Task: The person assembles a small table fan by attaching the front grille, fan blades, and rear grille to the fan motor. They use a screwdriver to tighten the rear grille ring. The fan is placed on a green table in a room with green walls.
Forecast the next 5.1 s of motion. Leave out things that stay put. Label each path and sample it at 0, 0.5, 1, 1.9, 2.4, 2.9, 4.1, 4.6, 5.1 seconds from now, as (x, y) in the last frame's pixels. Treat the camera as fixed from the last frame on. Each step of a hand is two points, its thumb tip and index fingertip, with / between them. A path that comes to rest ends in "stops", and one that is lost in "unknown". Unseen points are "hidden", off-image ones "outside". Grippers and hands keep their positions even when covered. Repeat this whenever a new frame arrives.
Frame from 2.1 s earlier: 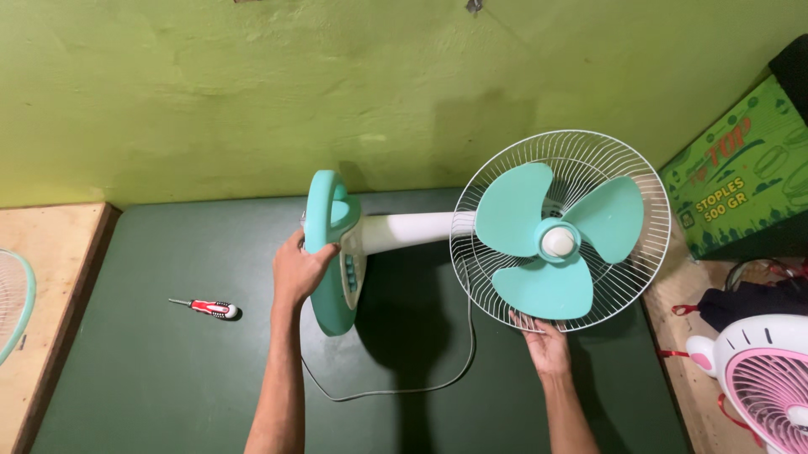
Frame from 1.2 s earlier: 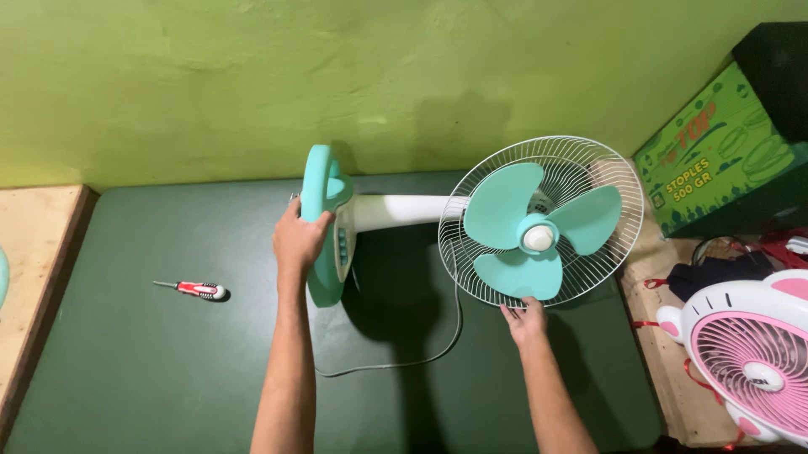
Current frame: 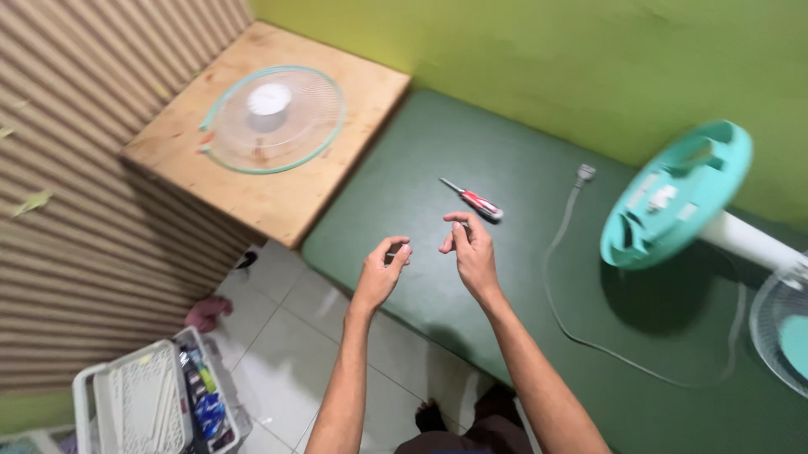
teal plastic grille ring: (274, 119) (274, 119) (274, 119) (307, 142) (311, 140) (301, 100) (310, 98) stops
small dark screw: hidden hidden hidden (304, 138) (304, 138) (304, 138) (304, 138) (317, 149) (318, 148)
left hand: (408, 248)/(409, 241) (283, 228)/(284, 222) (220, 183)/(221, 182) (195, 134)/(190, 133) (211, 130)/(207, 131) (200, 95)/(206, 98) (222, 76)/(233, 80) (226, 74)/(236, 77) (227, 71)/(237, 76)
right hand: (456, 224)/(444, 221) (330, 190)/(326, 192) (291, 148)/(290, 151) (228, 171)/(232, 161) (223, 161)/(223, 155) (218, 104)/(221, 99) (326, 160)/(337, 167) (336, 172)/(346, 175) (341, 170)/(349, 174)

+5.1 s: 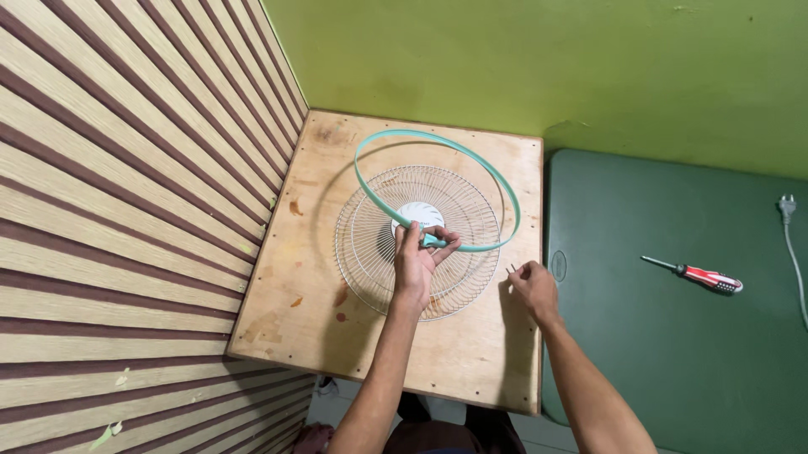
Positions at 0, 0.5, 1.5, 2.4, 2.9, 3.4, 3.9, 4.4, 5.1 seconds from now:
teal plastic grille ring: (437, 190) (458, 192) (661, 223) (715, 212) (759, 231) outside outside outside (778, 242)
small dark screw: (511, 269) (614, 237) hidden outside outside outside outside outside outside
left hand: (414, 222)/(424, 222) (463, 212)/(472, 216) (695, 206)/(679, 205) (759, 231)/(732, 235) outside/(797, 254) outside outside outside (797, 204)/(740, 189)
right hand: (514, 274)/(522, 275) (609, 245)/(603, 239) (720, 246)/(706, 239) outside outside outside outside outside outside/(805, 227)

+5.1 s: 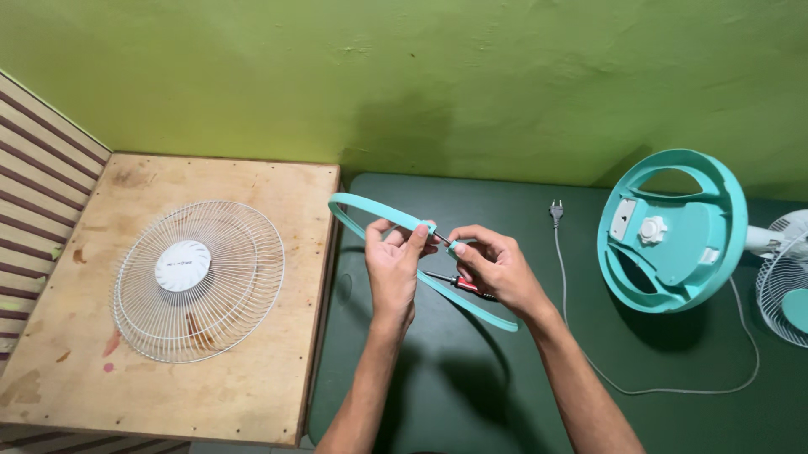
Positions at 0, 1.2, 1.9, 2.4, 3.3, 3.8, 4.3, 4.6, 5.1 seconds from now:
teal plastic grille ring: (423, 261) (410, 237) (389, 227) (388, 227) (388, 230) (373, 225) (370, 226) (369, 226) (357, 223)
small dark screw: (441, 238) (412, 222) (394, 212) (394, 211) (400, 214) (393, 211) (389, 210) (383, 210) (361, 199)
screwdriver with stars-and-stripes handle: (466, 285) (466, 285) (466, 282) (509, 201) (477, 243) (469, 243) (473, 244) (466, 241) (451, 211)
left hand: (423, 227)/(403, 214) (412, 222)/(403, 205) (388, 206)/(380, 194) (384, 204)/(377, 193) (392, 211)/(386, 198) (380, 209)/(378, 197) (376, 210)/(375, 198) (370, 210)/(368, 198) (349, 204)/(345, 193)
right hand: (457, 246)/(448, 246) (425, 229)/(425, 224) (473, 295)/(478, 278) (510, 220)/(520, 203) (487, 263)/(487, 236) (475, 261)/(477, 237) (488, 257)/(482, 244) (483, 263)/(493, 230) (504, 217)/(497, 198)

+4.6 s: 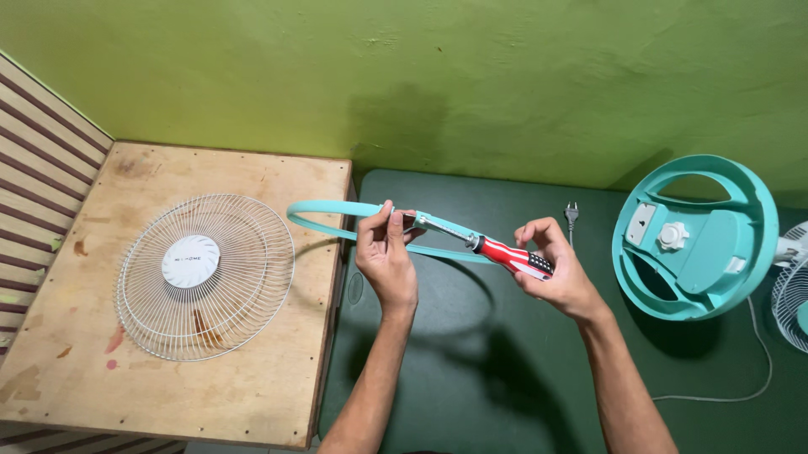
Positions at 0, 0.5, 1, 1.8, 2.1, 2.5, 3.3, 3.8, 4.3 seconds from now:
teal plastic grille ring: (394, 232) (382, 229) (389, 242) (504, 260) (554, 266) (570, 261) (532, 255) (460, 235) (424, 236)
small dark screw: (409, 216) (387, 203) (410, 226) (541, 249) (597, 254) (607, 249) (551, 248) (481, 242) (424, 248)
screwdriver with stars-and-stripes handle: (495, 250) (480, 217) (496, 251) (609, 269) (664, 269) (665, 262) (618, 261) (556, 263) (513, 260)
left hand: (395, 216)/(394, 202) (374, 209)/(370, 197) (397, 227)/(394, 214) (530, 252)/(524, 237) (588, 259)/(579, 241) (601, 254)/(590, 238) (543, 246)/(534, 234) (474, 240)/(467, 228) (419, 250)/(410, 236)
right hand: (512, 273)/(522, 239) (535, 226)/(526, 205) (560, 263)/(551, 240) (684, 291)/(677, 263) (755, 286)/(734, 259) (742, 275)/(728, 251) (697, 270)/(678, 247) (620, 282)/(617, 257) (576, 275)/(577, 252)

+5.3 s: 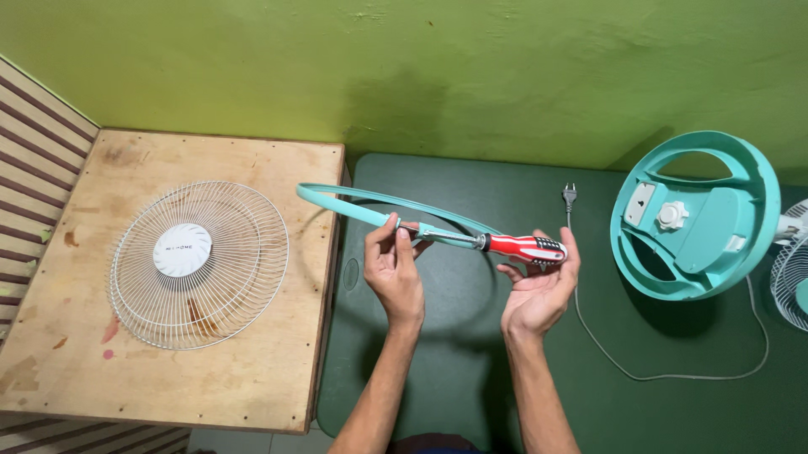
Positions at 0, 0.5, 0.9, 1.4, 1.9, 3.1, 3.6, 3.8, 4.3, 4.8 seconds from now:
small dark screw: (410, 230) (417, 225) (421, 222) (419, 229) (414, 229) (417, 229) (420, 233) (418, 229) (427, 235) (428, 237)
left hand: (404, 232)/(399, 216) (410, 227)/(405, 214) (412, 222)/(407, 211) (411, 226)/(405, 216) (408, 233)/(394, 218) (409, 231)/(401, 224) (413, 234)/(404, 226) (409, 231)/(400, 224) (413, 235)/(409, 229) (417, 238)/(409, 230)
right hand: (572, 262)/(566, 231) (563, 263)/(560, 240) (563, 264)/(563, 242) (564, 262)/(560, 240) (561, 256)/(548, 244) (567, 259)/(550, 239) (563, 253)/(563, 233) (559, 260)/(559, 233) (568, 261)/(555, 242) (572, 262)/(558, 243)

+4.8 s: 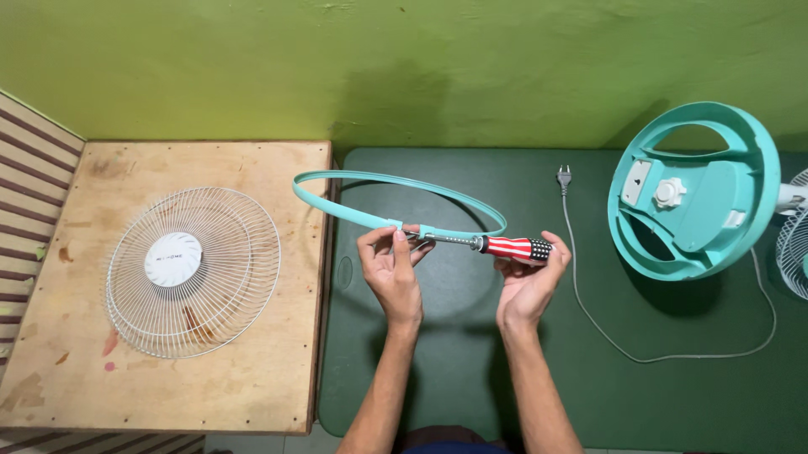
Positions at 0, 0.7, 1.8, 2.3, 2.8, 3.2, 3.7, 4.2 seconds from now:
teal plastic grille ring: (400, 204) (398, 212) (431, 225) (462, 228) (522, 232) (541, 221) (545, 219) (548, 218)
small dark screw: (412, 232) (409, 235) (434, 247) (471, 252) (537, 252) (561, 245) (565, 243) (563, 238)
screwdriver with stars-and-stripes handle: (497, 246) (498, 244) (523, 257) (554, 257) (611, 250) (628, 244) stops
left hand: (400, 234)/(392, 227) (396, 235)/(389, 229) (423, 249)/(415, 243) (457, 253)/(451, 249) (525, 254)/(514, 249) (550, 248)/(540, 244) (554, 245)/(544, 240) (551, 239)/(543, 236)
right hand: (560, 249)/(546, 231) (560, 250)/(552, 225) (592, 269)/(581, 242) (629, 261)/(615, 239) (694, 254)/(675, 228) (708, 248)/(693, 223) stops

